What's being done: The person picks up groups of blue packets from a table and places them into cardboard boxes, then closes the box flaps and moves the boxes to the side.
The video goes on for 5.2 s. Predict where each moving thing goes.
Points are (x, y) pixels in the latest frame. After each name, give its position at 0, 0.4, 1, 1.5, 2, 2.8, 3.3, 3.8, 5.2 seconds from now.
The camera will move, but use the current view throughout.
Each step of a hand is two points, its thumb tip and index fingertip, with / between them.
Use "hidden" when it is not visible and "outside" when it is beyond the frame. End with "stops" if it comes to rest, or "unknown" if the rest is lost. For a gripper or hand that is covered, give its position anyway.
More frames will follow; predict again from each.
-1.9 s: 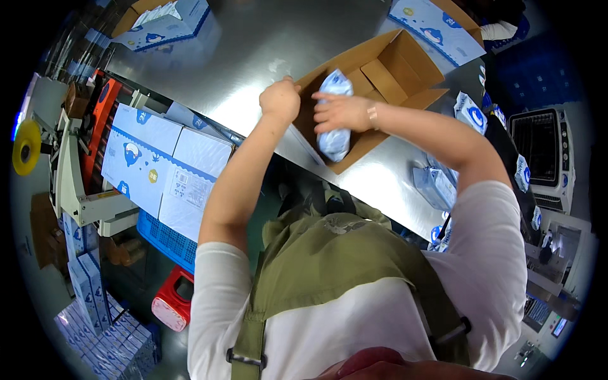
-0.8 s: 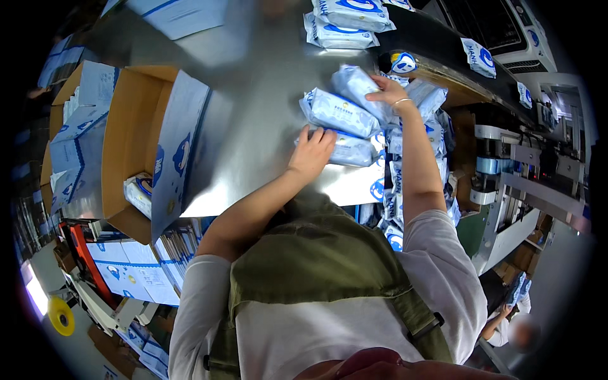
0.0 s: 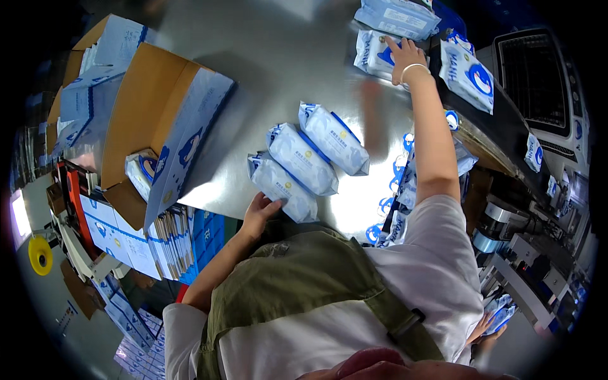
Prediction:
blue printed cardboard box: (163, 135) (163, 135) (163, 135) (191, 97) (166, 137) (80, 144) stops
blue printed cardboard box: (119, 237) (119, 237) (119, 237) (119, 237) (113, 237) (101, 229) (145, 113) (224, 156) (211, 142)
blue wipes packet: (282, 187) (280, 185) (84, 210) (136, 177) (136, 177) hidden hidden hidden hidden
blue wipes packet: (302, 159) (302, 159) (113, 137) (136, 157) (136, 157) hidden hidden hidden hidden
blue wipes packet: (333, 139) (333, 139) (155, 68) (138, 138) (138, 138) hidden hidden hidden hidden
blue wipes packet: (385, 57) (363, 122) outside (199, 64) (199, 64) hidden hidden hidden hidden
left hand: (279, 201)/(272, 191) (277, 191)/(275, 180) (112, 204)/(103, 169) (172, 195)/(161, 181) (124, 228)/(111, 223) (124, 265)/(117, 274) (104, 223)/(87, 221) (173, 231)/(168, 181) (151, 200)/(132, 183)
right hand: (397, 66)/(389, 34) (366, 122)/(360, 113) (367, 9)/outside (201, 33)/(213, 18) (195, 156)/(197, 145) (98, 149)/(108, 145) (183, 100)/(197, 96) (273, 187)/(287, 180) (228, 171)/(243, 134)

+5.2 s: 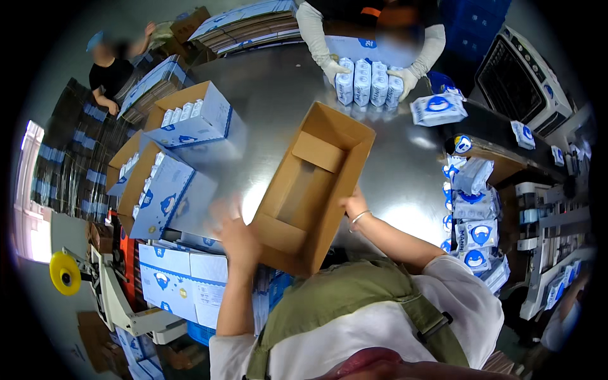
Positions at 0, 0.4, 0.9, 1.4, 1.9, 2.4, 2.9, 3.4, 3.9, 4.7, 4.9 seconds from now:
blue printed cardboard box: (312, 188) (274, 181) (281, 177) (305, 155) (303, 161) (257, 167) (266, 163) stops
blue wipes packet: (438, 108) (438, 108) (421, 107) (360, 128) (256, 205) stops
blue wipes packet: hidden hidden (421, 113) (421, 113) (421, 113) (421, 113) (403, 141) (371, 222) (381, 207) (377, 214) (374, 216)
blue wipes packet: hidden hidden (510, 116) (510, 116) (510, 116) (452, 96) (419, 113) (391, 197) (384, 182) (373, 186) (370, 188)
blue wipes packet: hidden hidden hidden hidden hidden (538, 109) (538, 109) (538, 109) (538, 109) (470, 89) (445, 82)
left hand: (264, 223)/(251, 203) (223, 208)/(217, 214) (232, 202)/(224, 209) (248, 178)/(244, 185) (240, 184)/(237, 187) (224, 186)/(213, 174) (304, 220)/(300, 206) (322, 242)/(320, 228) (363, 226)/(365, 194) (363, 228)/(369, 198) (361, 226)/(367, 198)
right hand: (332, 203)/(338, 179) (310, 200)/(313, 201) (417, 130)/(413, 112) (381, 155)/(381, 128) (314, 212)/(305, 197) (449, 133)/(450, 106) (413, 130)/(405, 117) (376, 224)/(373, 187) (378, 194)/(379, 170) (461, 112)/(457, 94) (423, 105)/(416, 89)

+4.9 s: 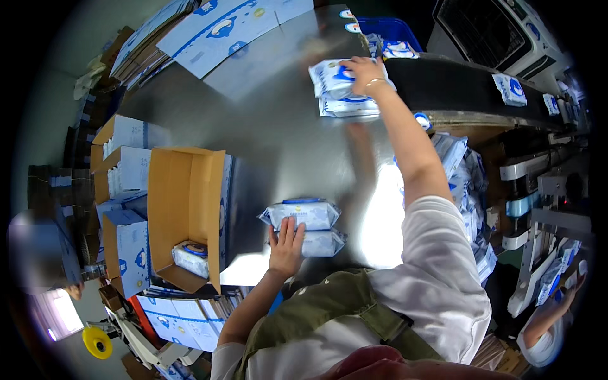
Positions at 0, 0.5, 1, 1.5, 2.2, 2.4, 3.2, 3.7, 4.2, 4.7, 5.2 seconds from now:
blue printed cardboard box: (190, 217) (190, 217) (190, 217) (190, 217) (200, 199) (199, 207) (146, 239) (142, 246) stops
blue printed cardboard box: hidden hidden hidden hidden (161, 342) (161, 342) (163, 344) (162, 351) (148, 322) (154, 313) (146, 325)
blue wipes packet: (312, 243) (313, 243) (309, 232) (235, 267) (171, 262) (171, 262) (171, 262) hidden hidden hidden hidden
blue wipes packet: (300, 215) (305, 211) (312, 203) (255, 223) (154, 270) (154, 270) (154, 270) hidden hidden hidden hidden
blue wipes packet: (348, 105) (350, 194) (325, 173) (251, 222) (147, 266) (147, 266) (147, 266) hidden hidden hidden hidden
blue wipes packet: (347, 77) (336, 195) (318, 161) (209, 258) (136, 272) (136, 272) (136, 272) hidden hidden hidden hidden
left hand: (303, 253)/(301, 225) (300, 246)/(308, 227) (289, 237)/(300, 236) (242, 267)/(223, 244) (230, 250)/(211, 242) (208, 272)/(207, 267) (203, 372)/(202, 379) (188, 368)/(188, 379) (203, 324)/(190, 321) (155, 310)/(147, 314) (145, 305)/(145, 305)
right hand: (359, 81)/(345, 61) (366, 180)/(349, 158) (332, 149)/(332, 128) (324, 146)/(317, 118) (201, 126)/(207, 115) (231, 149)/(241, 147) (141, 221)/(142, 209) (161, 313)/(158, 302) (193, 272)/(189, 256) (186, 280)/(187, 262) (184, 260)/(188, 242)

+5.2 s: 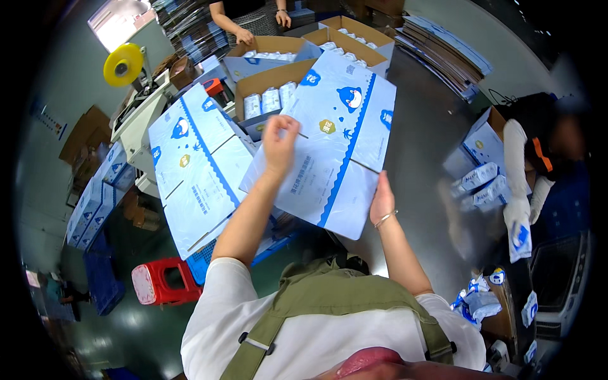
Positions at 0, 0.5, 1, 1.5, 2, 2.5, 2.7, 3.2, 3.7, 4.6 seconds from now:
blue printed cardboard box: (328, 142) (335, 147) (399, 149) (436, 206) (423, 235) (408, 230) (452, 212) (433, 231) (408, 192) (415, 180)
blue wipes packet: hidden hidden hidden hidden hidden (539, 292) (539, 292) (539, 292) (539, 292) (490, 235)
left hand: (308, 130)/(297, 127) (312, 146)/(302, 141) (356, 194)/(349, 182) (351, 152)/(340, 119) (349, 218)/(370, 190) (354, 233)/(354, 227) (404, 240)/(410, 223) (394, 225)/(399, 203) (358, 169)/(349, 164) (370, 164)/(362, 162)
right hand: (382, 170)/(378, 164) (356, 192)/(362, 196) (436, 201)/(437, 205) (452, 249)/(460, 251) (428, 257)/(426, 259) (422, 287)/(445, 263) (454, 277)/(463, 265) (442, 257)/(452, 245) (412, 225)/(409, 226) (474, 245)/(491, 224)

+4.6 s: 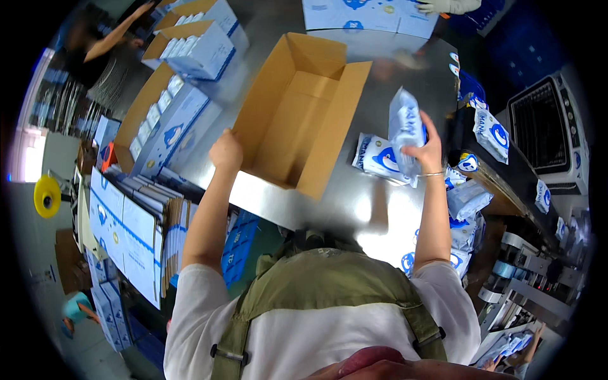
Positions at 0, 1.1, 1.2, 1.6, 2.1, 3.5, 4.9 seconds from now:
blue printed cardboard box: (296, 114) (249, 129) stops
blue wipes packet: (407, 135) (218, 169) stops
blue wipes packet: (382, 159) (358, 181) (356, 188) (359, 194) (334, 201) (307, 205) (248, 144)
blue wipes packet: (491, 134) (491, 134) (491, 134) (491, 134) (387, 153) (331, 177) (331, 177)
blue wipes packet: (542, 196) (542, 196) (542, 196) (542, 196) (418, 137) (352, 161) (352, 161)
blue wipes packet: hidden (537, 182) (537, 182) (537, 182) (537, 182) (507, 150) (288, 81)
left hand: (236, 133)/(230, 137) (367, 325)/(413, 330) (370, 324)/(419, 330) (345, 199)/(372, 175) (327, 200)/(345, 183) (318, 200)/(312, 199) (252, 159)/(241, 156)
right hand: (403, 149)/(415, 112) (355, 190)/(357, 161) (350, 189)/(351, 166) (431, 138)/(440, 113) (409, 153)/(400, 128) (512, 167)/(518, 144) (304, 63)/(302, 47)

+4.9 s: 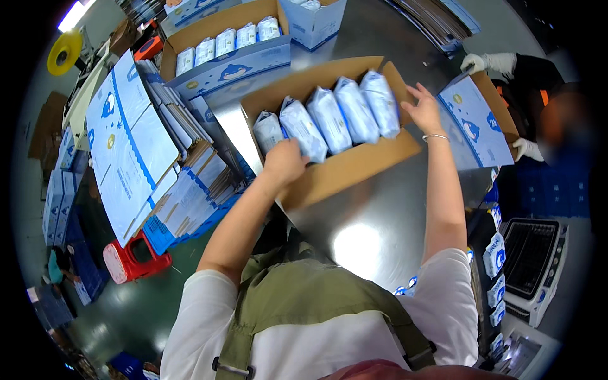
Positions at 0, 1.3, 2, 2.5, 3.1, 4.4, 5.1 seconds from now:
blue printed cardboard box: (328, 131) (241, 45) (222, 38) stops
blue printed cardboard box: (131, 147) (118, 133) (107, 140) (358, 140) (373, 163) (353, 168) (319, 129)
blue wipes packet: (303, 129) (218, 54) hidden hidden hidden hidden hidden
blue wipes packet: hidden hidden hidden hidden hidden (497, 244) (481, 196)
left hand: (318, 154)/(305, 143) (135, 177)/(116, 170) (101, 186)/(92, 185) (253, 139)/(232, 88) (325, 138)/(320, 93) (271, 131)/(265, 125) (255, 117)/(246, 112)
right hand: (406, 100)/(412, 85) (277, 40)/(269, 44) (219, 87)/(213, 84) (361, 197)/(372, 204) (418, 188)/(432, 171) (349, 210)/(347, 199) (466, 211)/(486, 197)

